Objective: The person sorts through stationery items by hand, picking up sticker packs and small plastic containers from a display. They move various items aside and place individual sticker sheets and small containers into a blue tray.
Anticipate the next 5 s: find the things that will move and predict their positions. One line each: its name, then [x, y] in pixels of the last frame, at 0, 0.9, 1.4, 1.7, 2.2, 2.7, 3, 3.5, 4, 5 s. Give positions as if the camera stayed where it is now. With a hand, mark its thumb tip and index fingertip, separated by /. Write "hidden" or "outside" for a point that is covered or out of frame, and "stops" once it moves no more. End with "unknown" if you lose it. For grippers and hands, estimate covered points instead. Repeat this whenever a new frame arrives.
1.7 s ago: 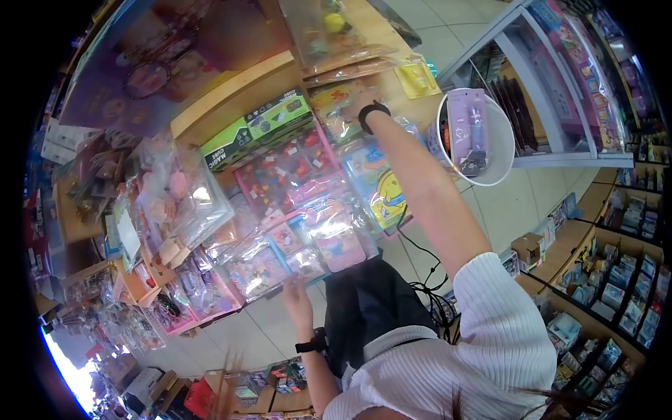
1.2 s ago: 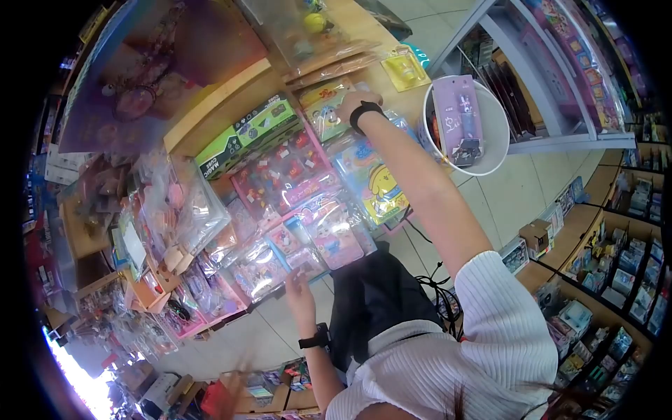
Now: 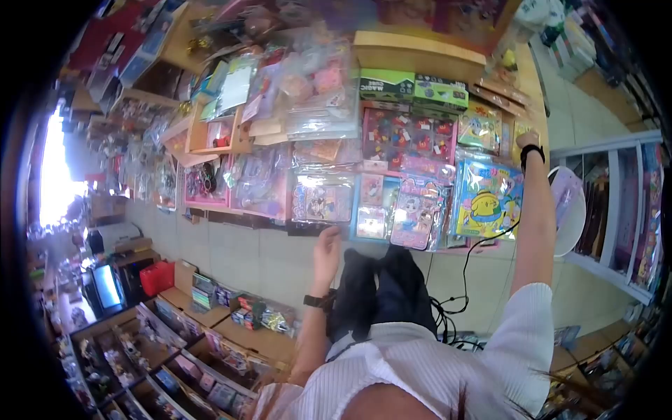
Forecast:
large purple jewelry kit box: [420, 15] [420, 15] [420, 15] [420, 15] [420, 15] [420, 15] [420, 15] [420, 15] [420, 15] outside
left hand: [338, 238]/[337, 229] [129, 386]/[114, 381] [102, 357]/[96, 358] [92, 333]/[91, 331] [87, 329]/[86, 328] [94, 339]/[92, 339] [95, 359]/[94, 362] [96, 358]/[94, 362] unknown
right hand: [518, 140]/[520, 142] [439, 297]/[464, 285] [392, 337]/[417, 330] [371, 308]/[389, 302] [353, 302]/[374, 291] [351, 324]/[374, 317] [348, 319]/[369, 311] [354, 312]/[372, 307] unknown

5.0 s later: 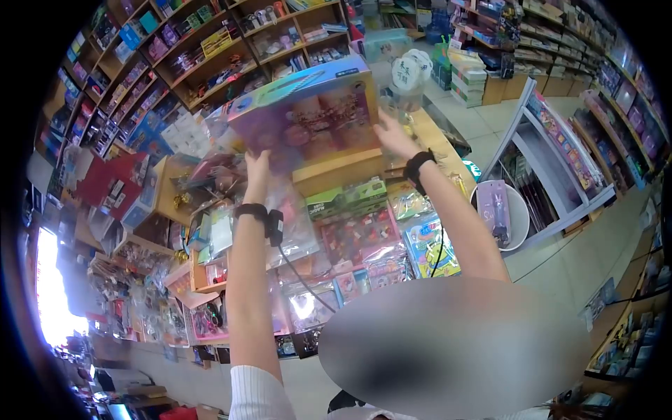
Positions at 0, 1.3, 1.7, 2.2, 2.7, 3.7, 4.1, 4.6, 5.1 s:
large purple jewelry kit box: [307, 118] [324, 129] [287, 150] [268, 146] [279, 141] [281, 151] [272, 197] hidden hidden
left hand: [267, 149]/[252, 145] [253, 226]/[240, 210] [218, 338]/[217, 325] [196, 346]/[197, 337] [202, 341]/[203, 332] [202, 363]/[204, 354] [232, 362]/[229, 355] [289, 341]/[295, 339] [319, 317]/[321, 312]
right hand: [374, 127]/[381, 107] [381, 170]/[385, 150] [306, 192]/[304, 171] [250, 139]/[252, 107] [260, 133]/[262, 102] [256, 141]/[259, 104] [257, 244]/[251, 219] [329, 341]/[330, 336] [352, 361]/[354, 355]

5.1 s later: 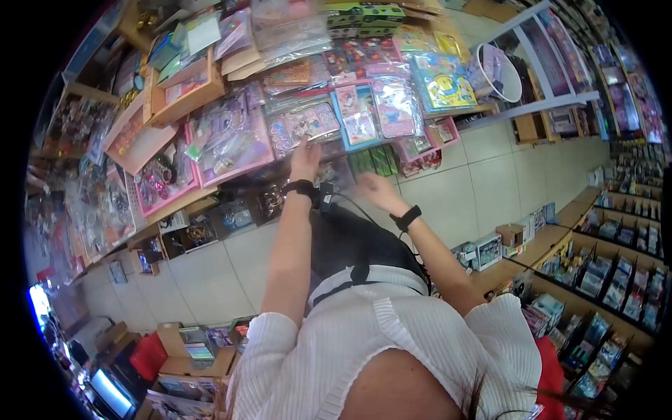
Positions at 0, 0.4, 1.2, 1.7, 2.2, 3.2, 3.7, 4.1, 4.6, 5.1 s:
pink cartoon girl sticker pack: [304, 127] [324, 137] [324, 154] [330, 141] [415, 100] hidden hidden hidden hidden hidden
shiny cartoon girl sticker pack: hidden hidden [293, 172] [322, 141] [351, 113] [397, 94] [396, 95] [395, 95] [396, 97] [399, 100]
left hand: [311, 139]/[310, 136] [315, 148]/[319, 146] [295, 163]/[298, 149] [302, 153]/[306, 141] [337, 125]/[336, 118] [394, 110]/[377, 98] [397, 119]/[375, 103] [396, 139]/[386, 107] [399, 138]/[387, 114] [397, 138]/[383, 112]
right hand: [360, 187]/[359, 180] [386, 178]/[382, 177] [353, 175]/[359, 164] [362, 158]/[373, 147] [444, 109]/[444, 108] [413, 115]/[420, 100] [416, 121]/[427, 97] [416, 128]/[423, 103] [418, 130]/[420, 106] [431, 130]/[431, 120]

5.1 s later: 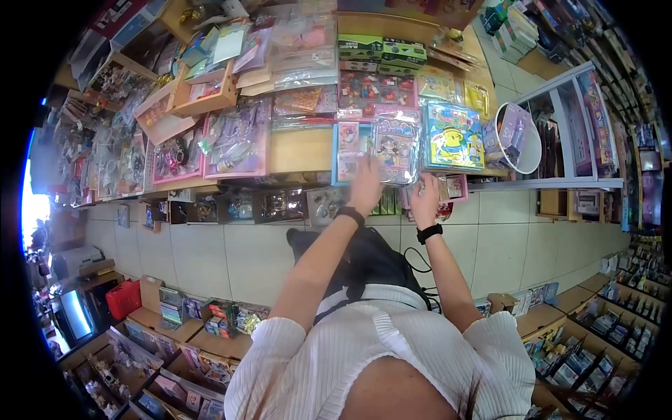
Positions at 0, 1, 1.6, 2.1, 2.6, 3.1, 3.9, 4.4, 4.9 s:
small bottle with purple cap: hidden [247, 164] [247, 164] [247, 164] [242, 165] [230, 157] [234, 182] [223, 171] [224, 166]
left hand: [382, 185]/[374, 157] [214, 207]/[205, 200] [211, 200]/[204, 194] [209, 211]/[204, 204] [197, 216]/[194, 211] [207, 188]/[208, 178] [235, 194]/[232, 174] [215, 193]/[216, 183] [201, 167]/[203, 158]
right hand: [419, 185]/[422, 175] [257, 194]/[257, 189] [288, 173]/[289, 168] [306, 180]/[308, 175] [246, 172]/[242, 157] [236, 165]/[241, 160] [232, 198]/[239, 179] [243, 171]/[237, 161] [252, 147]/[252, 140]

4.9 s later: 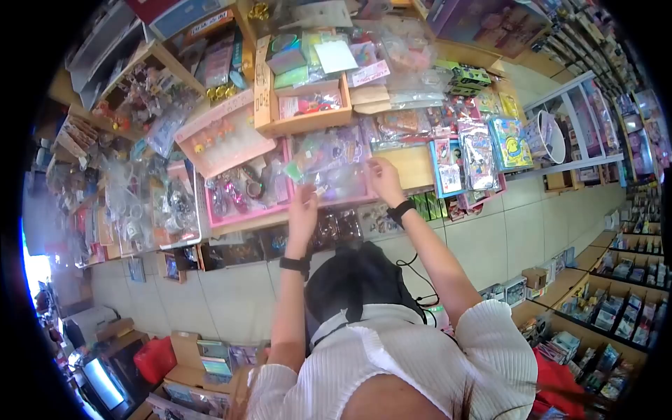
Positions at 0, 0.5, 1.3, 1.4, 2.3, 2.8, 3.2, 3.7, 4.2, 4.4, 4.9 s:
clear plastic compartment tray: [407, 52] [407, 52] [410, 59] [411, 59] [422, 81] [448, 137] [448, 173] [451, 170] stops
small clear container with orange contents: hidden hidden hidden hidden [410, 96] [458, 164] [466, 195] [479, 188] [480, 179] stops
left hand: [315, 196]/[311, 185] [313, 202]/[311, 193] [311, 207]/[309, 198] [312, 206]/[310, 197] [394, 102]/[394, 106] [409, 108]/[411, 109] [411, 162]/[406, 161] [433, 181]/[419, 179] [438, 196]/[425, 189] [438, 195]/[424, 188] [438, 205]/[427, 201]
right hand: [372, 169]/[369, 161] [411, 97]/[432, 79] [419, 90]/[434, 86] [420, 93]/[435, 90] [424, 130]/[438, 127] [480, 194]/[490, 188] [493, 210]/[497, 198] [497, 174]/[496, 164] [500, 165]/[501, 152] [494, 170]/[495, 156] [483, 174]/[484, 166]

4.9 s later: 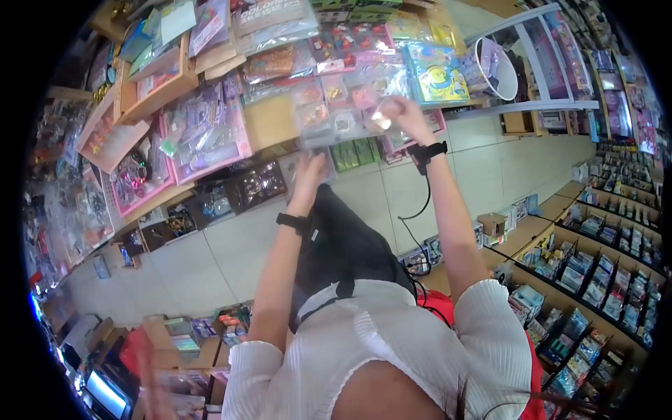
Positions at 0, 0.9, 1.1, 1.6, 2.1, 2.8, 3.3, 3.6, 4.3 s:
small clear container with orange contents: [383, 117] [369, 113] [375, 119] [377, 133] [384, 125] [420, 122] [427, 112] [434, 108] [434, 113]
small clear container with pink contents: hidden [393, 117] [393, 117] [393, 117] [393, 117] [393, 117] [383, 114] [379, 93] [370, 92]
left hand: [320, 155]/[314, 150] [381, 124]/[362, 111] [383, 133]/[361, 115] [385, 150]/[362, 133] [380, 144]/[362, 133] [404, 143]/[393, 129] [385, 125]/[377, 107] [385, 106]/[369, 92] [392, 111]/[373, 98]
right hand: [383, 110]/[387, 101] [388, 94]/[382, 92] [375, 117]/[373, 99] [384, 111]/[380, 98] [400, 111]/[391, 102] [428, 118]/[424, 105] [437, 107]/[433, 98] [446, 102]/[443, 96] [444, 109]/[443, 103]

